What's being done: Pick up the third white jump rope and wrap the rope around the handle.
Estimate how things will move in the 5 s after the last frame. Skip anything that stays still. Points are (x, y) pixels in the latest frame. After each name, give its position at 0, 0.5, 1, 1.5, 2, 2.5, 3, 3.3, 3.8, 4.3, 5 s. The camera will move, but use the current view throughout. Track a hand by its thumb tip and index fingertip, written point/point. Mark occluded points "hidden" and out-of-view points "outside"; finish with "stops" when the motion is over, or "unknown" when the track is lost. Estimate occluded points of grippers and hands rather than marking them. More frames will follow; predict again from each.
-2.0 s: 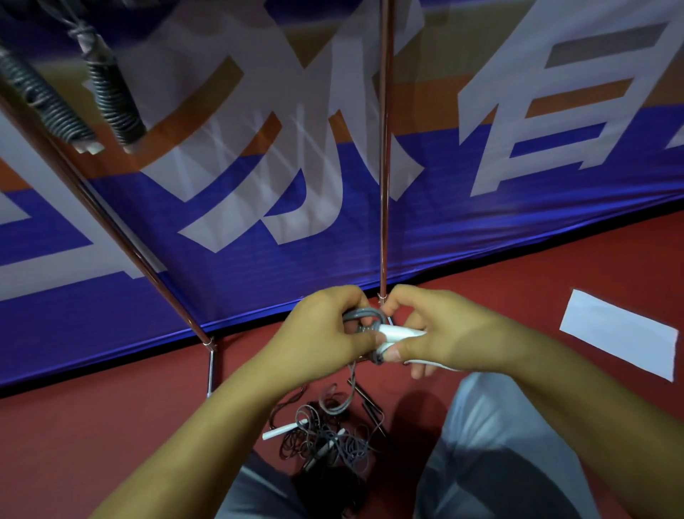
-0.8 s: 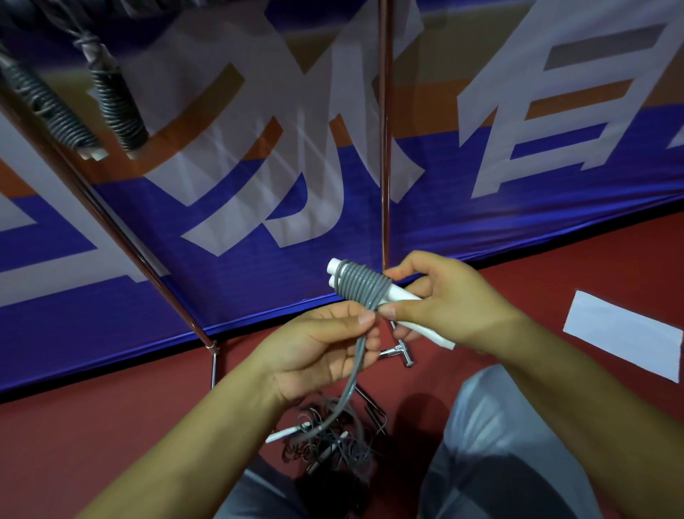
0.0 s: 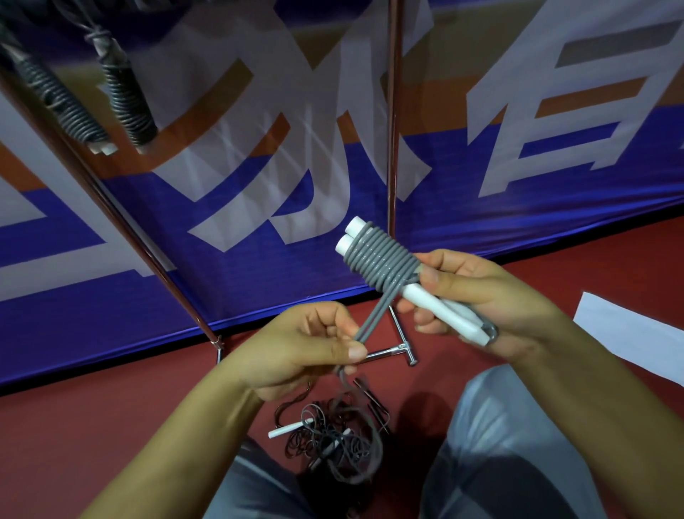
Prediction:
white-handled jump rope with gray cord: (408, 280) (401, 342) (384, 391) (372, 316) (376, 290) (375, 287) (372, 286) (373, 282) (383, 268) (385, 271) (378, 267)
left hand: (372, 375)/(357, 343) (376, 354)/(369, 337) (371, 328)/(365, 307) (343, 303)/(343, 299) (389, 304)/(351, 321) (371, 289)/(349, 308) (368, 295)/(348, 308) (377, 294)/(353, 315) (380, 304)/(389, 297) (396, 313)/(401, 307) (338, 309)/(341, 324)
right hand: (420, 278)/(399, 271) (417, 335)/(379, 319) (386, 391)/(370, 367) (367, 331)/(372, 308) (377, 301)/(373, 274) (369, 301)/(374, 280) (371, 301)/(374, 284) (374, 294)/(373, 278) (377, 281)/(382, 261) (376, 283)/(378, 238) (364, 284)/(378, 271)

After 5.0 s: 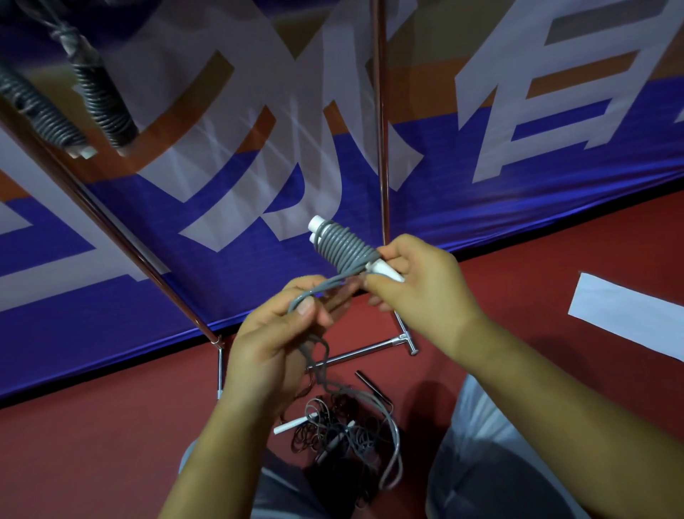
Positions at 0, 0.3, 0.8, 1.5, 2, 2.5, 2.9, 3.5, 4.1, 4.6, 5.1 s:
white-handled jump rope with gray cord: (369, 261) (375, 260) (387, 248) (380, 252) (375, 262) (364, 260) (364, 250) (377, 265) (361, 256) (371, 252) (385, 216)
left hand: (327, 307)/(333, 322) (318, 300)/(328, 305) (376, 314)/(379, 299) (378, 296)/(390, 287) (361, 272)/(368, 290) (363, 286)/(353, 287) (355, 306)/(338, 307) (327, 325)/(324, 336) (368, 287)/(391, 293) (371, 277)/(402, 310) (369, 318)/(395, 331)
right hand: (356, 279)/(369, 265) (366, 276)/(379, 261) (383, 262)/(390, 250) (377, 262)/(384, 234) (371, 282)/(381, 264) (367, 270)/(366, 252) (377, 248)/(362, 245) (403, 252)/(369, 266) (371, 252)/(355, 245) (377, 246)/(366, 236) (415, 212)/(388, 227)

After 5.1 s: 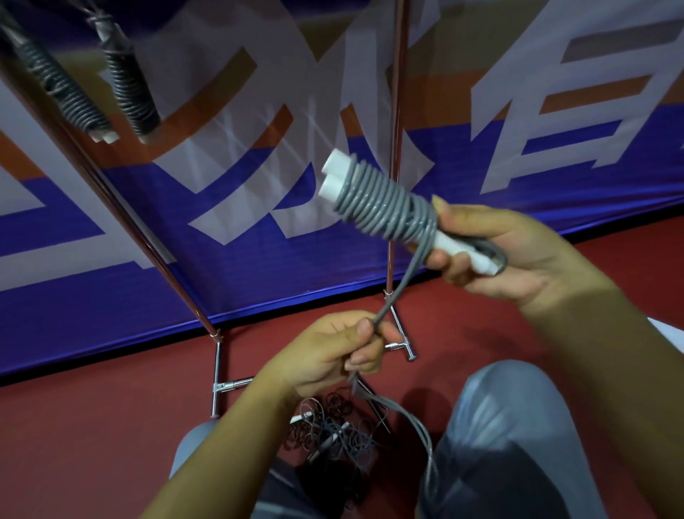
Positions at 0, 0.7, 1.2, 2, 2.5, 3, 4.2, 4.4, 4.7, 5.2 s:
white-handled jump rope with gray cord: (406, 216) (369, 347) (368, 293) (348, 285) (346, 271) (348, 262) (358, 316) (359, 304) (362, 303) (358, 293)
left hand: (381, 315)/(405, 330) (337, 297)/(325, 301) (385, 325)/(360, 330) (350, 302)/(333, 334) (338, 292)/(364, 312) (352, 327)/(358, 317) (359, 303)/(342, 300) (380, 311)/(347, 306) (366, 293)/(343, 305) (371, 296)/(351, 310)
right hand: (440, 213)/(409, 226) (368, 345)/(358, 330) (371, 306)/(382, 290) (360, 305)/(368, 284) (371, 289)/(371, 251) (387, 280)/(372, 247) (369, 314)/(355, 295) (376, 307)/(360, 286) (372, 305)/(367, 285) (370, 302)/(368, 273)

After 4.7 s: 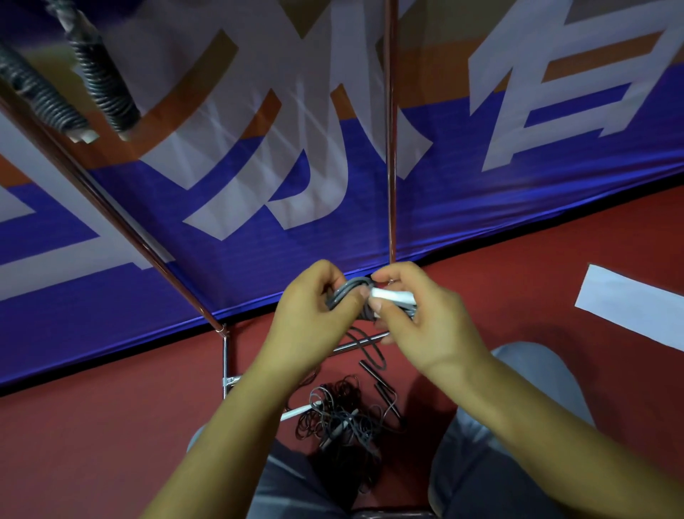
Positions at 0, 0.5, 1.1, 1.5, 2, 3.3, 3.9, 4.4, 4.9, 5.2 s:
white-handled jump rope with gray cord: (361, 296) (356, 286) (357, 265) (354, 261) (353, 265) (336, 254) (321, 260) (316, 258) (350, 239) (344, 234)
left hand: (364, 286)/(341, 299) (370, 288)/(349, 306) (353, 300)/(343, 317) (341, 258)/(386, 297) (385, 298)/(387, 294) (360, 301)/(357, 304) (360, 308)/(344, 249) (358, 274)/(335, 268) (359, 284)/(363, 293) (359, 268)/(397, 286)
right hand: (371, 297)/(366, 277) (369, 294)/(366, 264) (378, 270)/(381, 254) (379, 269)/(377, 255) (381, 278)/(375, 256) (376, 255)/(366, 245) (367, 269)/(348, 280) (356, 299)/(357, 277) (395, 268)/(391, 262) (393, 251)/(391, 243)

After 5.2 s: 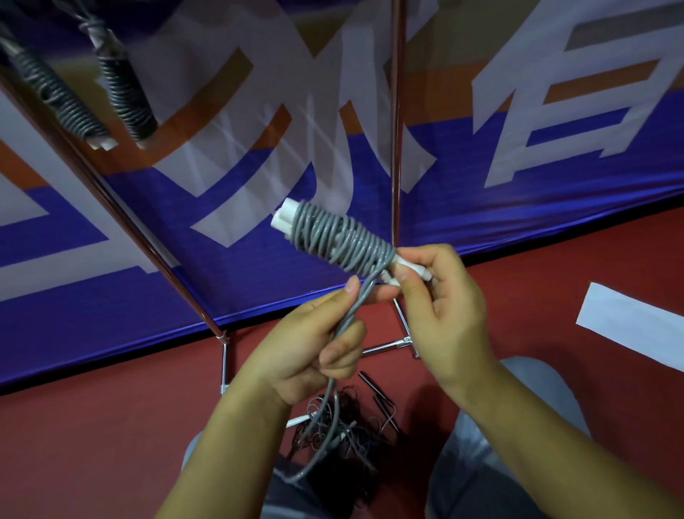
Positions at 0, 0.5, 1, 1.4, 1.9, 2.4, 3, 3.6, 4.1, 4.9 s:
white-handled jump rope with gray cord: (351, 244) (347, 249) (349, 252) (333, 250) (349, 235) (335, 227) (349, 213) (342, 213) (336, 226) (306, 229)
left hand: (364, 277)/(400, 296) (377, 306)/(388, 314) (403, 319)/(399, 311) (373, 307)/(353, 300) (387, 284)/(359, 243) (378, 260)/(331, 243) (366, 275)/(373, 285) (390, 269)/(404, 269) (379, 297)/(349, 281) (370, 248)/(366, 249)
right hand: (397, 261)/(396, 254) (394, 266)/(389, 257) (399, 267)/(391, 255) (387, 267)/(384, 261) (377, 280)/(362, 272) (361, 294)/(377, 242) (398, 255)/(398, 232) (395, 248)/(385, 207) (392, 244)/(385, 221) (360, 288)/(368, 233)

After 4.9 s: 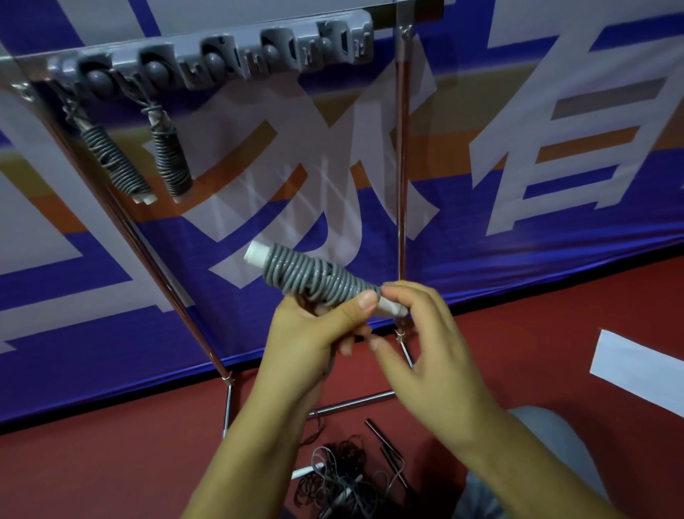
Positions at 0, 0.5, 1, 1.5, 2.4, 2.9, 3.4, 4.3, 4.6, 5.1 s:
white-handled jump rope with gray cord: (324, 281) (345, 287) (371, 272) (374, 232) (380, 229) (384, 227) (382, 228) (353, 229) (343, 241) (341, 251)
left hand: (380, 300)/(377, 301) (380, 309)/(374, 307) (366, 332)/(362, 341) (332, 289)/(311, 297) (351, 269)/(373, 268) (378, 292)/(389, 295) (374, 277)/(371, 281) (381, 287)/(353, 269) (379, 311)/(364, 314) (370, 309)/(360, 309)
right hand: (371, 334)/(377, 285) (379, 314)/(378, 286) (401, 296)/(406, 276) (408, 257)/(404, 252) (412, 248)/(412, 241) (420, 250)/(419, 240) (415, 252)/(414, 245) (403, 254)/(383, 248) (402, 263)/(380, 261) (383, 282)/(360, 287)

